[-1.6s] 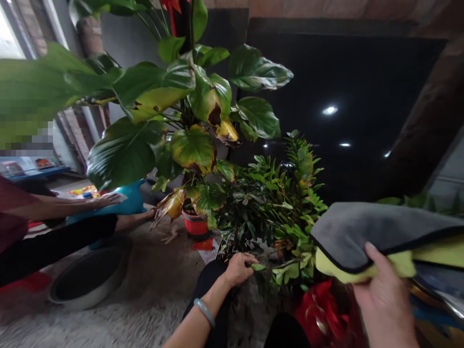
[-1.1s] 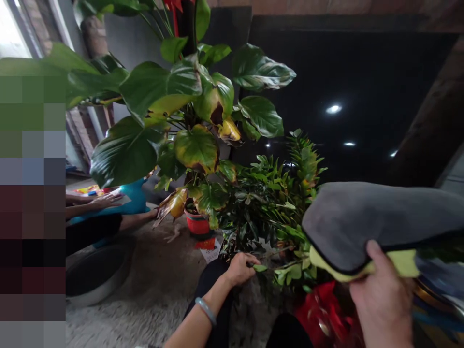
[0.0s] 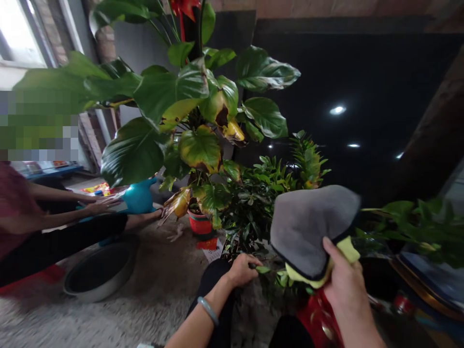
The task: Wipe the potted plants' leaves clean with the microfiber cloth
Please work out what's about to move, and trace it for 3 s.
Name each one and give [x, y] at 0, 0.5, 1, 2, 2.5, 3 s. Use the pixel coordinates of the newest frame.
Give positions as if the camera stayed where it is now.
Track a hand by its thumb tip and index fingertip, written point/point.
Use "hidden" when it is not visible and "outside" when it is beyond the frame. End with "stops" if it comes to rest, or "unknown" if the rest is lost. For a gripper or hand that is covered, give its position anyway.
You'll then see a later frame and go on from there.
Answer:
grey and yellow microfiber cloth: [314, 234] [295, 240] [288, 244] [241, 251] [245, 238] [253, 241]
left hand: [256, 271]/[264, 271] [258, 271]/[264, 268] [257, 274]/[264, 270] [231, 231]/[230, 231] [239, 242]/[234, 244] [239, 243]/[234, 244]
right hand: [321, 235]/[327, 229] [308, 239]/[307, 232] [297, 238]/[296, 235] [249, 240]/[250, 239] [250, 226]/[253, 225] [259, 231]/[260, 228]

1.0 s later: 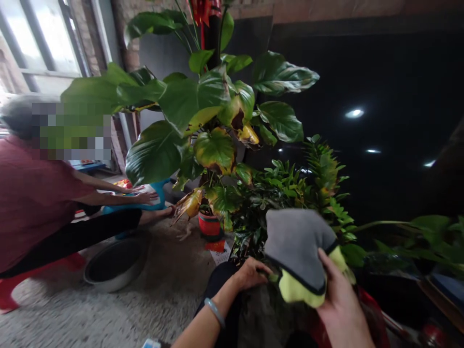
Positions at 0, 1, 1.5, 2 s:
grey and yellow microfiber cloth: [302, 253] [252, 256] [256, 243] [264, 247]
left hand: [267, 282]/[274, 278] [241, 235]/[239, 234] [248, 246]/[243, 248] [248, 247]/[242, 248]
right hand: [313, 248]/[311, 244] [260, 245]/[261, 244] [262, 231]/[264, 230] [271, 236]/[271, 234]

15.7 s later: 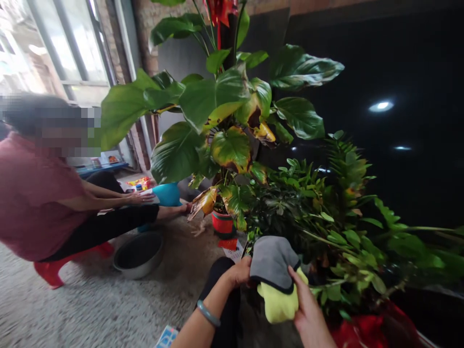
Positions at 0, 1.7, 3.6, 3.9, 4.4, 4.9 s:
grey and yellow microfiber cloth: [276, 275] [274, 237] [309, 260] [289, 249] [280, 244] [256, 217]
left hand: [261, 275]/[261, 267] [272, 233]/[275, 227] [307, 259]/[305, 243] [294, 244]/[290, 238] [284, 241]/[281, 234] [260, 221]/[263, 219]
right hand: [286, 263]/[285, 262] [323, 279]/[314, 273] unknown

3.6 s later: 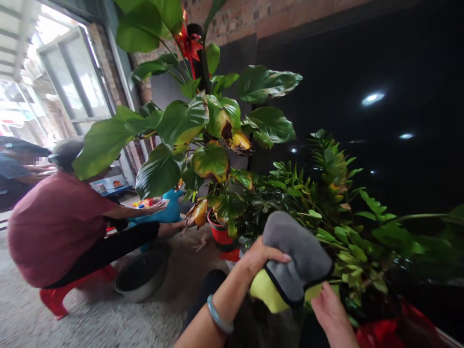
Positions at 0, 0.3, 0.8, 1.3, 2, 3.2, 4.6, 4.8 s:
grey and yellow microfiber cloth: [291, 261] [278, 253] [267, 248] [244, 224] hidden [285, 275] [262, 217] [270, 265]
left hand: [287, 261]/[288, 244] [282, 247]/[279, 241] [270, 245]/[268, 239] [247, 227]/[251, 225] unknown

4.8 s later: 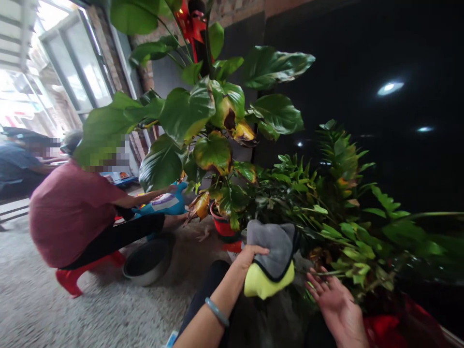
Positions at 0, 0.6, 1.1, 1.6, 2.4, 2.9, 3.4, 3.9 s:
grey and yellow microfiber cloth: [272, 257] [283, 267] [273, 256] [258, 235] [260, 240] [266, 246] [285, 261] [283, 251]
left hand: [272, 252]/[276, 243] [283, 256]/[284, 247] [273, 246]/[278, 241] [255, 235]/[260, 233] [247, 234]/[257, 233] [259, 237]/[267, 235] [283, 251]/[288, 244] [287, 243]/[287, 235]

